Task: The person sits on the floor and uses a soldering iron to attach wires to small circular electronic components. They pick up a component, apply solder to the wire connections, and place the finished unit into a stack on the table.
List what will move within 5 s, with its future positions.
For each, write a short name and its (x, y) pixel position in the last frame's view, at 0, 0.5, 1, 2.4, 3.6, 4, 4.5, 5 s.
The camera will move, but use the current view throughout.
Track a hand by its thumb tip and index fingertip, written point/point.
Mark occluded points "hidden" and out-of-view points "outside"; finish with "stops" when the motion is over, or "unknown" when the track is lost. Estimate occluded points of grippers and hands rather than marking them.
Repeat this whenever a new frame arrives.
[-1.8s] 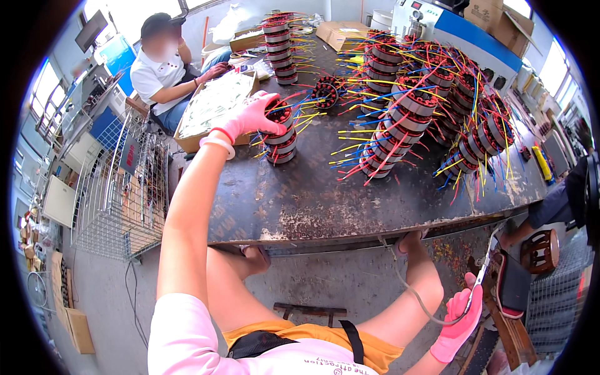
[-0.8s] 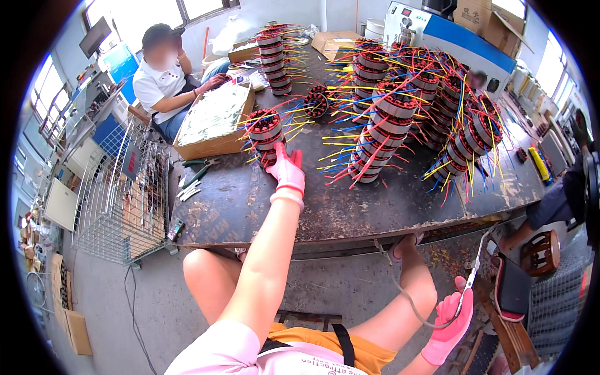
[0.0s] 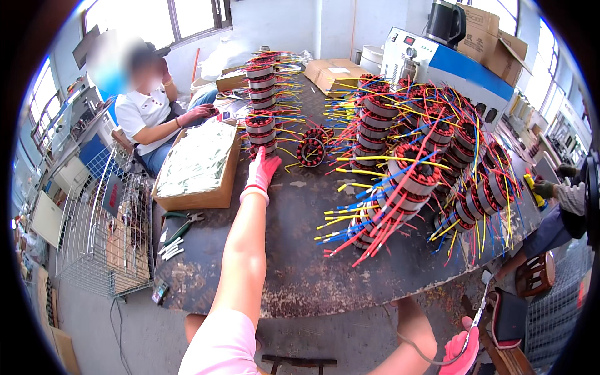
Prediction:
gas torch with hose: (479, 314) (482, 305) (480, 312) (489, 299) (506, 299) (505, 304) (501, 315) (502, 322)
round stator with colored wires: (310, 152) (314, 152) (297, 183) (259, 101) (260, 107) stops
round stator with colored wires: hidden hidden (311, 140) (311, 140) (311, 140) (313, 144) (320, 172) (308, 181)
left hand: (260, 147)/(270, 151) (299, 145)/(291, 130) (290, 196)/(288, 189) (263, 112)/(254, 82) (282, 99)/(275, 87) (311, 145)/(312, 133) (302, 179)/(306, 168) (308, 201)/(306, 167)
right hand: (475, 327)/(465, 320) (476, 315)/(466, 307) (480, 325)/(468, 315) (488, 307)/(479, 298) (502, 309)/(496, 301) (502, 316)/(493, 305) (497, 328)/(489, 313) (500, 333)/(490, 320)

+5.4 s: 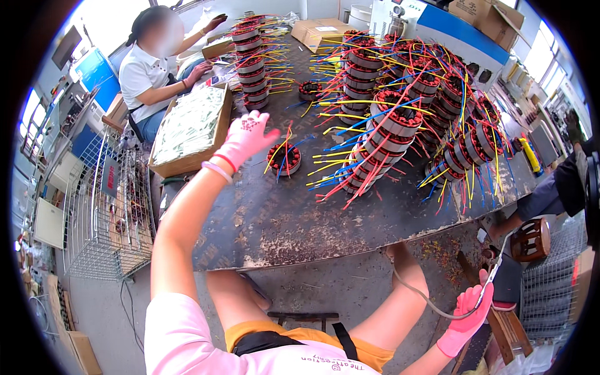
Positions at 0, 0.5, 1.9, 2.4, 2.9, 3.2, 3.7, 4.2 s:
gas torch with hose: (492, 274) (491, 264) (498, 259) (486, 272) (485, 281) (486, 285) (484, 283) hidden
round stator with colored wires: (284, 159) (272, 139) (243, 55) stops
round stator with colored wires: (310, 92) (310, 92) (300, 96) (259, 173) (254, 179) (255, 171) (273, 187) (278, 181)
left hand: (278, 134)/(267, 120) (274, 153)/(267, 114) (304, 111)/(302, 101) (237, 168)/(248, 167) (271, 185)/(266, 160) (257, 190)/(256, 152) (273, 166)/(295, 169) (293, 195)/(264, 162)
right hand: (491, 283)/(482, 268) (488, 276)/(481, 261) (495, 272)/(488, 261) (485, 284)/(476, 266) (483, 294)/(475, 275) (484, 297)/(476, 279) (482, 296)/(472, 279) unknown

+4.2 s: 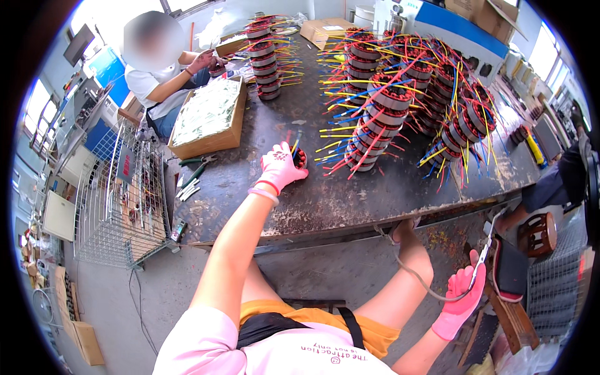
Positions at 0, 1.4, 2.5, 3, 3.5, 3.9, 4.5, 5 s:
gas torch with hose: hidden (498, 234) (378, 279) (347, 266) (346, 261) (353, 275) (340, 267) (335, 259)
round stator with colored wires: (294, 161) (264, 37) (264, 37) hidden hidden hidden hidden hidden
round stator with colored wires: hidden hidden (275, 203) (282, 208) (281, 202) (282, 198) (276, 202) (289, 201)
left hand: (307, 175)/(281, 145) (310, 41)/(308, 32) (283, 222)/(274, 180) (289, 223)/(284, 182) (285, 216)/(288, 177) (287, 213)/(278, 171) (285, 224)/(274, 181) (292, 220)/(279, 182)

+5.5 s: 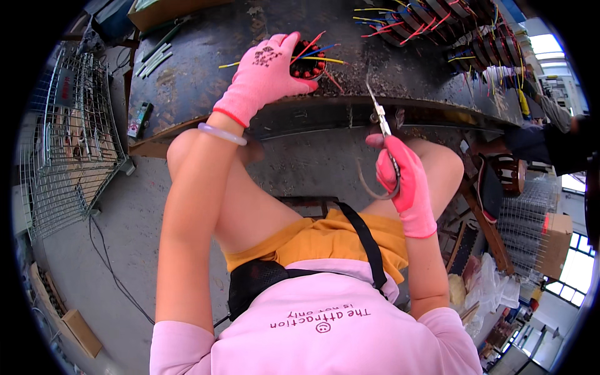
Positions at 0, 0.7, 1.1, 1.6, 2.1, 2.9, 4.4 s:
gas torch with hose: (383, 123) (376, 144) (362, 150) (356, 152) (365, 152) (358, 151) (356, 151)
round stator with colored wires: (306, 61) (290, 59) (291, 63) (289, 64) (297, 63) (289, 63) (288, 64)
left hand: (311, 84)/(296, 34) (287, 78)/(289, 29) (287, 85)/(290, 35) (291, 87)/(283, 36) (317, 87)/(297, 29) (287, 89)/(284, 35) (284, 89)/(285, 34)
right hand: (392, 140)/(369, 144) (385, 158)/(367, 165) (371, 164)/(354, 170) (366, 169)/(350, 175) (373, 169)/(357, 173) (365, 168)/(349, 171) (364, 167)/(347, 172)

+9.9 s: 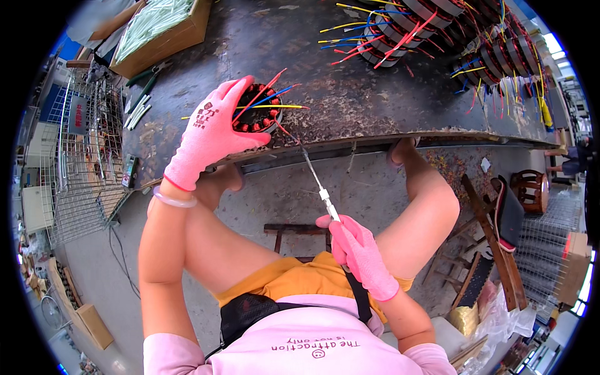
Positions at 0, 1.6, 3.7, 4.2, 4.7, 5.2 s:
left hand: (258, 135)/(250, 78) (261, 136)/(249, 77) (250, 143)/(258, 85) stops

